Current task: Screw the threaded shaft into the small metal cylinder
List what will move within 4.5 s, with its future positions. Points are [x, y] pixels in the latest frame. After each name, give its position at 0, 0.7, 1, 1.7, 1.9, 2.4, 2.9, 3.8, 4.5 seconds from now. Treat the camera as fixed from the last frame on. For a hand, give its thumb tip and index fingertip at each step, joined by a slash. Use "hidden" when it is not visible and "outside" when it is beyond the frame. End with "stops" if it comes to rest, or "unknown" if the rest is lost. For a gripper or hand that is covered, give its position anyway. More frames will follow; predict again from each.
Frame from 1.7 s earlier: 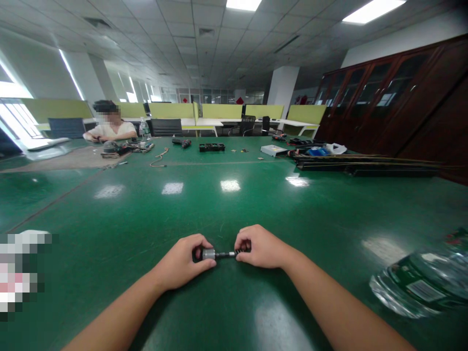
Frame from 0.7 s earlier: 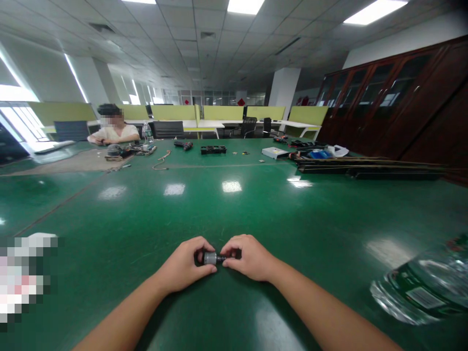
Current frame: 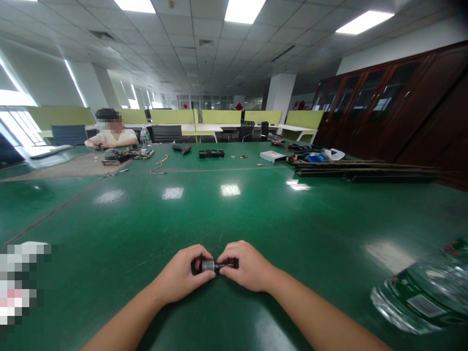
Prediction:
black spiral threaded piece: [228, 264] [228, 266] [228, 266] [234, 267] [237, 264] [238, 263] [245, 257] [227, 262] [228, 264]
right hand: [221, 272]/[217, 266] [220, 274]/[216, 268] [221, 274]/[217, 269] [230, 275]/[226, 271] [233, 273]/[229, 269] [235, 272]/[230, 268] [242, 266]/[238, 262] [220, 271]/[219, 264] [223, 272]/[218, 266]

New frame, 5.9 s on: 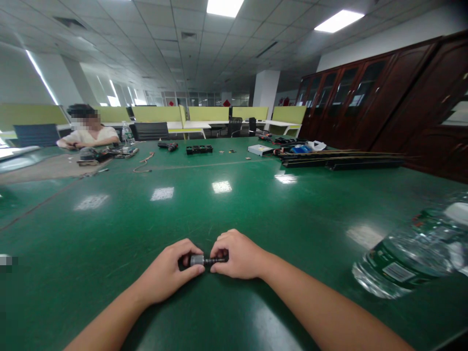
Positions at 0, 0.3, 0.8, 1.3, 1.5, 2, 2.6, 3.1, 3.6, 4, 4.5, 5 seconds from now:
black spiral threaded piece: [219, 259] [222, 257] [224, 256] [227, 255] [229, 254] [231, 253] [216, 257] [214, 260] [215, 260] [217, 261] stops
right hand: [212, 272]/[213, 262] [216, 269]/[216, 262] [218, 267]/[218, 262] [222, 266]/[221, 260] [225, 264]/[222, 258] [227, 263]/[225, 258] [210, 265]/[206, 260] [208, 269]/[204, 263] [208, 270]/[206, 265] [210, 271]/[208, 265] [212, 271]/[210, 264] [213, 270]/[211, 263]

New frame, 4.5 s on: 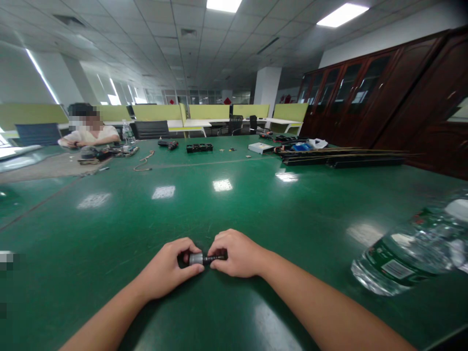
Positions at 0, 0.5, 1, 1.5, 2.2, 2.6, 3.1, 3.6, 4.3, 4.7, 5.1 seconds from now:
black spiral threaded piece: [218, 257] [219, 257] [220, 257] [222, 256] [228, 254] [232, 252] [230, 252] [217, 257] stops
right hand: [212, 267]/[209, 261] [213, 266]/[211, 260] [213, 267]/[212, 261] [216, 265]/[214, 260] [222, 263]/[220, 258] [228, 260]/[225, 256] [224, 261]/[222, 257] [212, 266]/[207, 259] [210, 268]/[206, 264] [213, 268]/[210, 262] [215, 267]/[211, 262]

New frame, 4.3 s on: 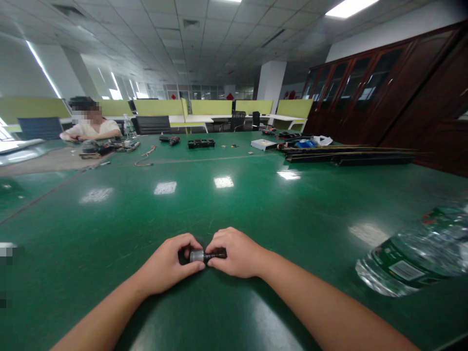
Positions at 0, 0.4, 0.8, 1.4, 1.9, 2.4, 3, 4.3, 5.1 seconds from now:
black spiral threaded piece: [216, 254] [219, 255] [220, 255] [223, 253] [226, 252] [233, 241] [215, 256] [217, 253] [221, 252]
right hand: [211, 263]/[207, 259] [214, 264]/[210, 258] [215, 263]/[211, 258] [217, 264]/[214, 258] [222, 259]/[218, 255] [232, 250]/[227, 246] [212, 264]/[202, 249] [212, 262]/[208, 256] [218, 260]/[213, 255]

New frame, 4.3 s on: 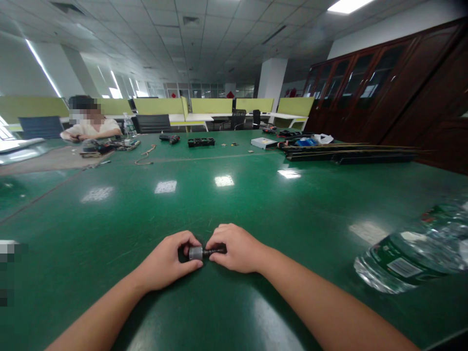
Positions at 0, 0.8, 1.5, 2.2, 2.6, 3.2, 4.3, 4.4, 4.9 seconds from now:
black spiral threaded piece: [216, 251] [221, 250] [226, 246] [231, 239] [232, 240] [216, 248] [216, 250] stops
right hand: [212, 259]/[208, 253] [217, 257]/[213, 252] [222, 254]/[218, 251] [228, 246]/[223, 244] [228, 249]/[223, 246] [209, 257]/[204, 251] [212, 258]/[208, 254] [213, 259]/[210, 254] [215, 259]/[212, 254]

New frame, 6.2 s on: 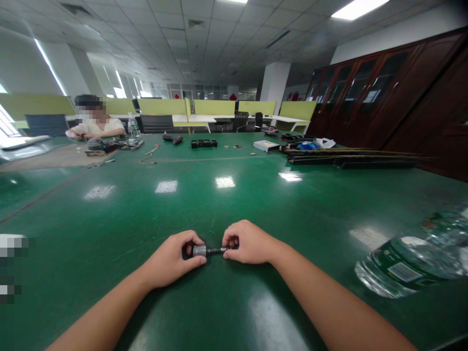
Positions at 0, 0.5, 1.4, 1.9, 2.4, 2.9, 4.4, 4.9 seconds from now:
black spiral threaded piece: [231, 247] [234, 244] [224, 242] [218, 248] [219, 249] [219, 248] [223, 249] [227, 247]
right hand: [226, 256]/[224, 251] [229, 254]/[227, 249] [218, 253]/[211, 241] [209, 259]/[208, 252] [212, 257]/[210, 253] [211, 255]/[207, 251] [218, 257]/[214, 252] [222, 257]/[219, 251]

